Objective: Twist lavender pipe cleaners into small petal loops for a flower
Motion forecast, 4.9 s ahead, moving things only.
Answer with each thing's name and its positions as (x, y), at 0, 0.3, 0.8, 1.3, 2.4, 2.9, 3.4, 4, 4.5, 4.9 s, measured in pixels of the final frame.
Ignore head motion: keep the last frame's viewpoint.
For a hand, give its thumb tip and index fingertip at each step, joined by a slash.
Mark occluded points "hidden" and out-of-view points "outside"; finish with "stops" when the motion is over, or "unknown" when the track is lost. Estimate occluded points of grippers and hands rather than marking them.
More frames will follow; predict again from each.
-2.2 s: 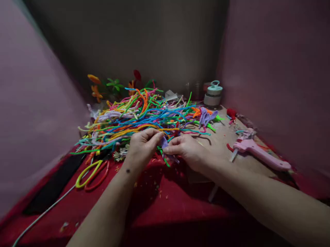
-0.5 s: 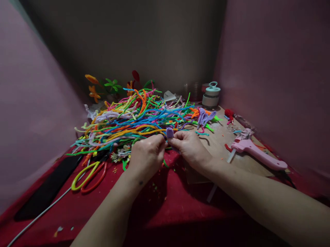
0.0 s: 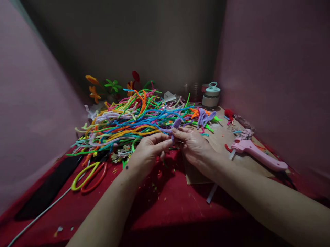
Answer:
lavender pipe cleaner petal loop: (174, 127) (175, 129) (175, 128) (169, 135) (169, 133) (171, 134) (172, 135) (176, 130) (175, 130) (173, 134)
left hand: (172, 141)/(172, 142) (178, 143)/(173, 148) (169, 139)/(167, 137) (165, 137)/(161, 143) (169, 139)/(165, 145) (169, 145)/(168, 145) (166, 142)/(165, 142) (167, 140)/(165, 147) (161, 132)/(161, 136) (169, 141)/(167, 139)
right hand: (171, 130)/(173, 130) (170, 134)/(171, 134) (171, 131)/(171, 131) (170, 134)/(173, 137) (167, 137)/(169, 140) (166, 137)/(169, 138) (169, 143)/(171, 145) (174, 135)/(175, 140) (171, 135)/(173, 140) (169, 141)/(171, 146)

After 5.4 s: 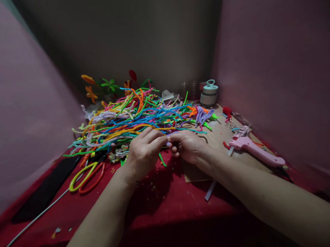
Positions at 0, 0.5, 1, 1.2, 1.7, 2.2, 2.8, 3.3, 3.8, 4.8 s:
lavender pipe cleaner petal loop: (170, 139) (167, 133) (168, 136) (171, 135) (167, 131) (162, 140) (172, 130) (169, 131) (151, 114) (209, 112)
left hand: (164, 144)/(170, 144) (161, 140)/(160, 145) (164, 141)/(161, 146) (163, 141)/(162, 147) (156, 132)/(154, 128) (158, 137)/(166, 153) (165, 143)/(162, 147) (166, 143)/(165, 149) (154, 127)/(152, 131) (210, 115)/(208, 119)
right hand: (168, 141)/(170, 142) (164, 137)/(161, 138) (166, 138)/(163, 141) (168, 137)/(168, 144) (165, 133)/(166, 137) (162, 141)/(160, 143) (167, 137)/(170, 141) (166, 132)/(170, 141) (167, 135)/(165, 141) (165, 144)/(162, 143)

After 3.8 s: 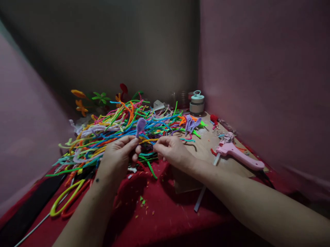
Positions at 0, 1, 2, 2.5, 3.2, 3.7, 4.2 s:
lavender pipe cleaner petal loop: (140, 127) (196, 121) (191, 123) stops
left hand: (142, 140)/(141, 143) (196, 124)/(195, 128) unknown
right hand: (155, 147)/(154, 153) (155, 155)/(153, 154) (149, 161)/(150, 169) (155, 133)/(155, 139) (149, 121)/(144, 112) (153, 130)/(149, 129) (149, 136)/(152, 139)

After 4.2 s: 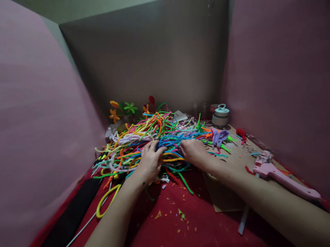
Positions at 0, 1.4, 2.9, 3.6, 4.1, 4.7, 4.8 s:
long lavender pipe cleaner: hidden (256, 117) (152, 151) (152, 156) (157, 145) (161, 141) (159, 139)
left hand: (159, 159)/(166, 150) (158, 154)/(163, 145) (122, 136)/(123, 135) (104, 136)/(100, 134) (141, 139)/(148, 133) (176, 156)/(177, 155) (177, 159)/(180, 158)
right hand: (181, 146)/(183, 149) (318, 101)/outside (184, 160)/(185, 169) (186, 165)/(190, 172) (188, 160)/(189, 166) (186, 162)/(186, 168) (186, 164)/(184, 167)

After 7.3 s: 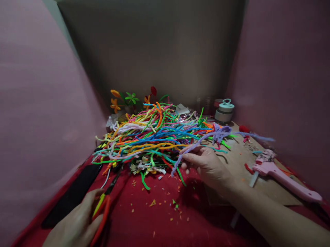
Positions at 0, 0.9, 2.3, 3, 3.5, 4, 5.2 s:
long lavender pipe cleaner: (211, 134) (212, 144) (209, 147) (203, 148) (205, 150) (207, 150) (201, 147)
scissors with yellow and red handles: (105, 199) (144, 194) (160, 180) (161, 182) (162, 182) (163, 181) (165, 160)
left hand: (103, 206)/(106, 196) (140, 208)/(149, 179) (146, 187)/(156, 167) (147, 192)/(158, 171) (147, 192)/(157, 172) (150, 192)/(161, 171) (179, 170)/(173, 154)
right hand: (183, 155)/(182, 154) (183, 156)/(185, 156) (182, 161)/(182, 161) (183, 164)/(182, 164) (182, 164)/(181, 165) (183, 162)/(184, 162) (178, 165)/(178, 167)

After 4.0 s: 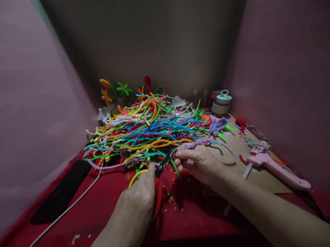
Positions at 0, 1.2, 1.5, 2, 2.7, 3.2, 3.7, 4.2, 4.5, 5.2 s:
long lavender pipe cleaner: (202, 142) (195, 140) (195, 140) (196, 144) (205, 137) (202, 135) (201, 135) (197, 135) (194, 135) (193, 138)
scissors with yellow and red handles: (155, 175) (156, 153) (153, 152) (154, 153) (155, 164) (156, 166) (157, 167) (143, 160) (154, 152) (154, 151)
left hand: (143, 186)/(155, 165) (172, 163)/(166, 147) (169, 161)/(165, 146) (162, 160)/(157, 142) (146, 171)/(153, 155) (149, 171)/(156, 156) (150, 173)/(157, 159) (152, 164)/(150, 151) (170, 158)/(164, 144) (169, 157)/(164, 146)
right hand: (177, 155)/(177, 156) (172, 158)/(172, 160) (173, 157)/(172, 156) (174, 153)/(176, 153) (181, 143)/(181, 144) (180, 142)/(183, 142) (180, 143)/(182, 144) (180, 142)/(181, 146) (177, 146)/(177, 151) (178, 150)/(176, 154)

